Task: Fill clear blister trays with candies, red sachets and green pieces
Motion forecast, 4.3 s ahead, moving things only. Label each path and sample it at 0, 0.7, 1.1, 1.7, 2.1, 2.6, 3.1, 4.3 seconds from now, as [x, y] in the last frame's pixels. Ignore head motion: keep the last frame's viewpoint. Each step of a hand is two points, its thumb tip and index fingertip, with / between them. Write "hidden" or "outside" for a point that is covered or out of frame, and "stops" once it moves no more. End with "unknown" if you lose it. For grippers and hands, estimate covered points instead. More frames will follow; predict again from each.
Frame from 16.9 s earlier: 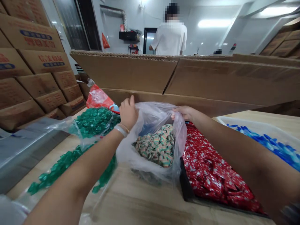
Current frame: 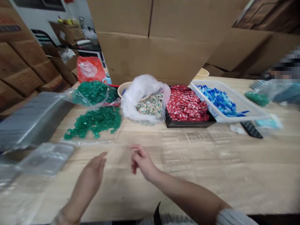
clear blister tray: [120, 159] [165, 185] [188, 198] [192, 197] [188, 193] [189, 198] hidden outside
left hand: [104, 157]/[105, 152] [160, 167]/[162, 162] [179, 186]/[178, 187] [182, 170]/[181, 163] [181, 155]/[178, 143] [130, 160]/[126, 147] [88, 202]/[88, 190] [170, 198]/[171, 191]
right hand: [132, 152]/[131, 146] [186, 185]/[180, 178] [214, 217]/[210, 219] outside/[207, 212] [202, 215]/[200, 209] [198, 215]/[196, 200] [132, 206]/[130, 196] outside

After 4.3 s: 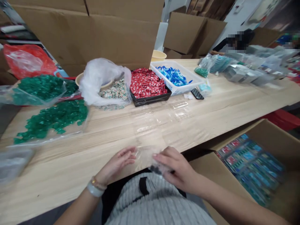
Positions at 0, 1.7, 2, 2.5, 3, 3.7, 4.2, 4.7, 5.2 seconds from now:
clear blister tray: [146, 157] hidden hidden hidden [148, 148] stops
small stack of clear blister trays: hidden hidden hidden [52, 159] [93, 140] [99, 145] [103, 146] [94, 148] [64, 158]

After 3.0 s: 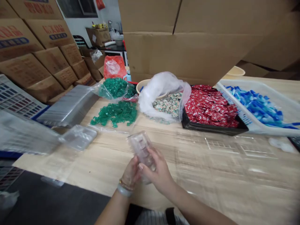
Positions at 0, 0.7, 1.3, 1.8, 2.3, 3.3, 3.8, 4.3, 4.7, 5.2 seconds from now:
small stack of clear blister trays: [142, 153] [145, 160] [150, 165] [138, 159] [118, 157] [38, 182] [20, 151] [9, 132] hidden hidden
clear blister tray: hidden hidden hidden hidden [150, 151] [154, 142] [154, 142] [154, 142] [152, 143] [157, 139]
clear blister tray: hidden hidden hidden hidden hidden [164, 183] [150, 179] [149, 176] [144, 177] [148, 179]
right hand: [142, 165]/[144, 149] [144, 160]/[149, 165] [146, 162]/[150, 163] [142, 156]/[144, 157] [164, 153]/[166, 157] [167, 162]/[168, 164] [148, 162]/[151, 164] [151, 158]/[153, 161] [156, 149]/[153, 149] [163, 138]/[162, 139]

